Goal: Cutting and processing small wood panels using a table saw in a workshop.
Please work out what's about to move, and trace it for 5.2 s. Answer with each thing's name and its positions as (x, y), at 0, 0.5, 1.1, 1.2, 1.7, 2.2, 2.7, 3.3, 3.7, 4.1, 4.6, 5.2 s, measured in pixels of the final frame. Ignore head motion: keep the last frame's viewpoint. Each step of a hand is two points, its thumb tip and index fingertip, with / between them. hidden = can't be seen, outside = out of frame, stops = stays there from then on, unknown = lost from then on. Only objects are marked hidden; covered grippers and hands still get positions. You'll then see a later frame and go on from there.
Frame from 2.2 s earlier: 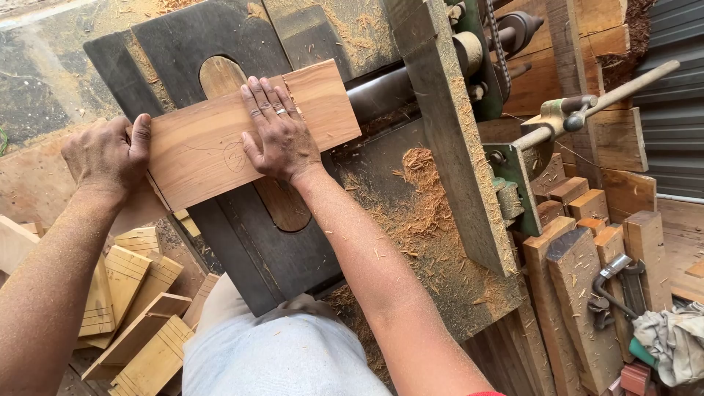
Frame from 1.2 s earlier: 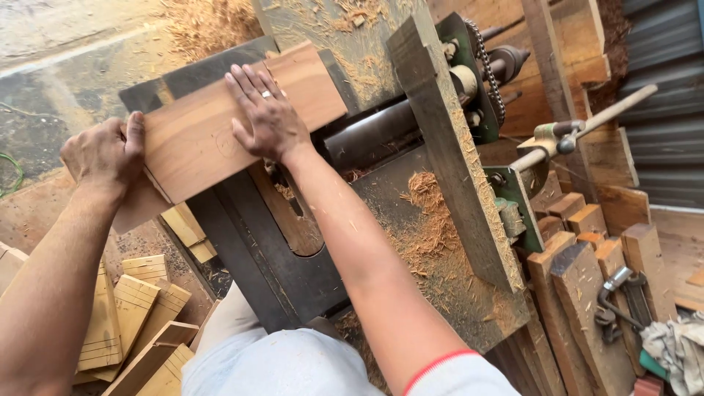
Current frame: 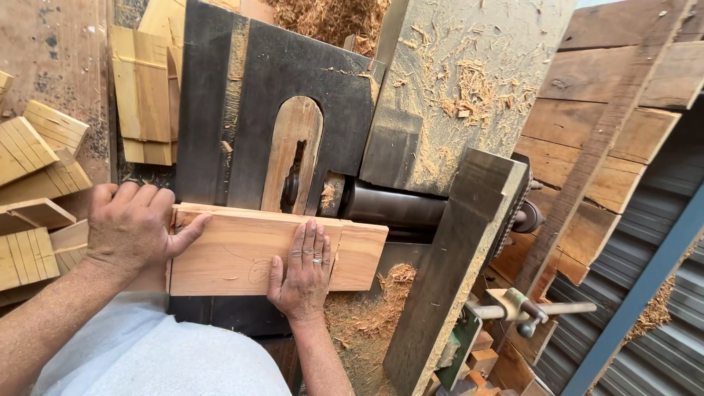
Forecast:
pinkish wood panel with tenon ends: (244, 253) (251, 247) (251, 248) (253, 248) (248, 245) (265, 230) (265, 227) (270, 223) (270, 218) (276, 208) (283, 208) (275, 207)
left hand: (206, 223)/(159, 221) (207, 215)/(152, 219) (211, 213)/(153, 221) (211, 213)/(153, 219) (171, 164)/(149, 202) (172, 137)/(149, 169) (178, 138)/(152, 170) (178, 131)/(151, 164) (174, 124)/(152, 151) (182, 113)/(158, 151) (190, 112)/(168, 141) (187, 112)/(168, 126)
right hand: (278, 258)/(304, 226) (282, 252)/(307, 221) (294, 247)/(309, 218) (296, 248)/(311, 218) (296, 245)/(314, 214) (309, 244)/(326, 216) (310, 243)/(327, 214) (312, 240)/(329, 211) (319, 240)/(337, 211) (317, 231)/(334, 202) (318, 238)/(337, 208) (322, 233)/(342, 202)

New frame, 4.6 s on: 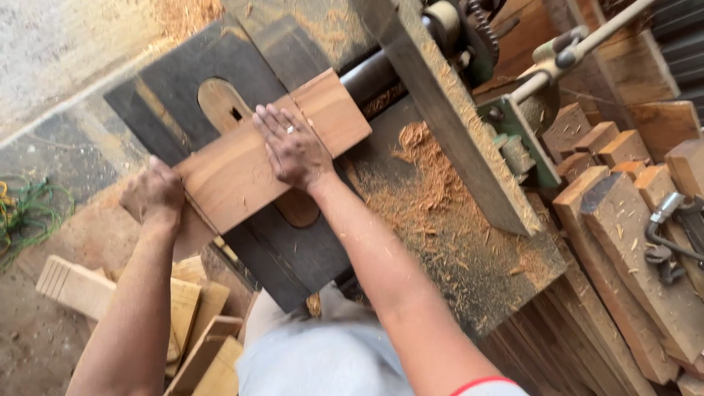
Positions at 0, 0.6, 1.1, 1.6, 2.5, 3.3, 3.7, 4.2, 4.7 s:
pinkish wood panel with tenon ends: (251, 165) (243, 167) (242, 167) (241, 163) (239, 154) (234, 151) (234, 150) (223, 153) (209, 134)
left hand: (153, 159)/(166, 192) (147, 158)/(156, 182) (146, 157)/(160, 191) (142, 156)/(154, 184) (139, 151)/(146, 177) (136, 147)/(139, 176) (132, 144)/(148, 181) (132, 154)/(120, 164) (115, 127)/(120, 158)
right hand: (269, 151)/(258, 120) (265, 143)/(252, 112) (262, 141)/(249, 110) (263, 137)/(249, 106) (264, 130)/(248, 99) (262, 127)/(245, 96) (260, 130)/(244, 98) (246, 114)/(229, 83) (238, 101)/(221, 71)

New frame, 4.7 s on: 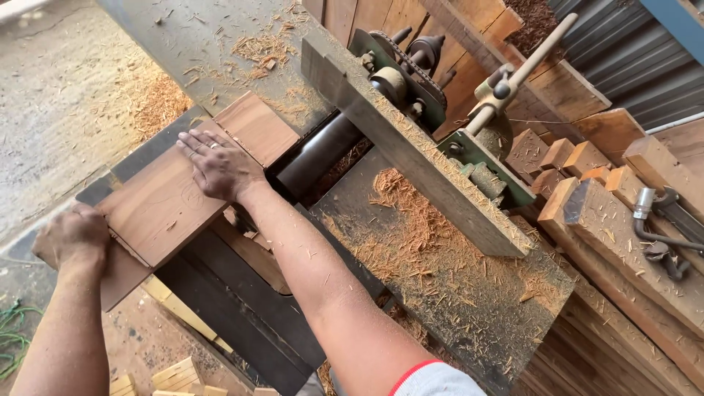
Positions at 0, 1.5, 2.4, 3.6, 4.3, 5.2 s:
pinkish wood panel with tenon ends: (171, 198) (269, 360) (253, 278) (208, 221) (193, 208) (193, 379)
left hand: (76, 201)/(80, 232) outside (172, 317)/(148, 316) (152, 239)/(130, 254) (136, 234)/(116, 258) outside
right hand: (195, 162)/(179, 138) outside (258, 288)/(261, 248) (225, 189)/(216, 162) (210, 176)/(192, 150) outside

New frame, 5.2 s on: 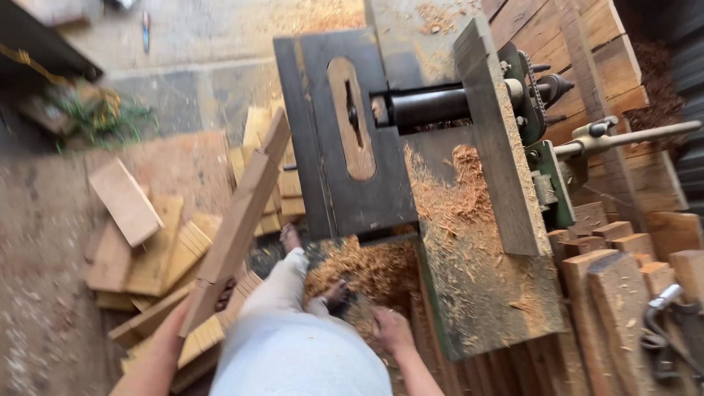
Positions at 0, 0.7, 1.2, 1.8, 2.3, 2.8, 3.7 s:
pinkish wood panel with tenon ends: (236, 220) (231, 370) (192, 293) (256, 219) stops
left hand: (217, 277)/(229, 285) outside (160, 329)/(164, 341) (259, 339)/(252, 350) (225, 389)/outside outside outside
right hand: (373, 319)/(371, 309) (400, 383)/(401, 382) unknown

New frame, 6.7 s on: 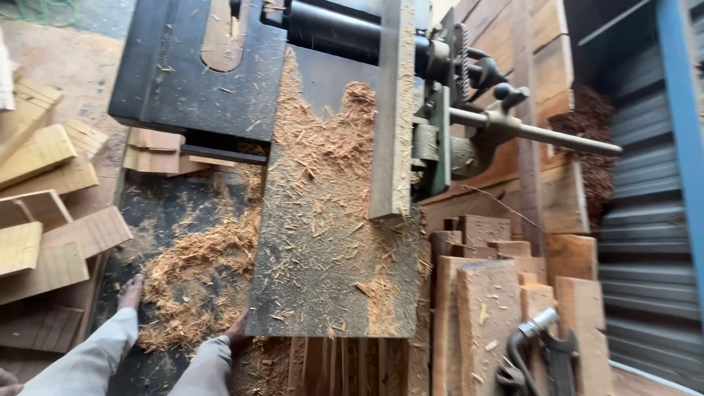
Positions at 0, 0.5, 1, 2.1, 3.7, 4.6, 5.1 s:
wide yellow wood panel with kerf cuts: (18, 249) (18, 249) (18, 249) (18, 249) outside (222, 181) (215, 145)
left hand: (142, 264)/(145, 277) (130, 303)/(121, 306) (87, 376)/(81, 367) outside outside (6, 130)/(4, 132) (59, 98)/(69, 72)

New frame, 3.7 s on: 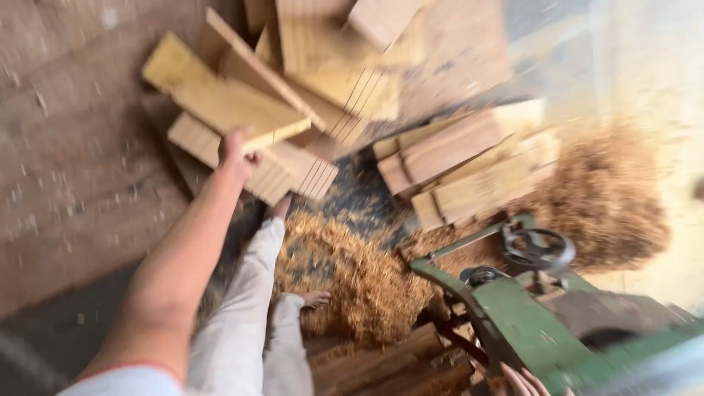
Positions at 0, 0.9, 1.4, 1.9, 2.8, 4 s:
wide yellow wood panel with kerf cuts: (225, 97) (425, 243) (456, 207) (480, 210) (502, 196) (500, 193)
left hand: (248, 125)/(248, 129) (436, 282)/(434, 282) (478, 246)/(512, 251) (633, 234)/(614, 212) (662, 221)/(627, 206) (669, 225)/(634, 208)

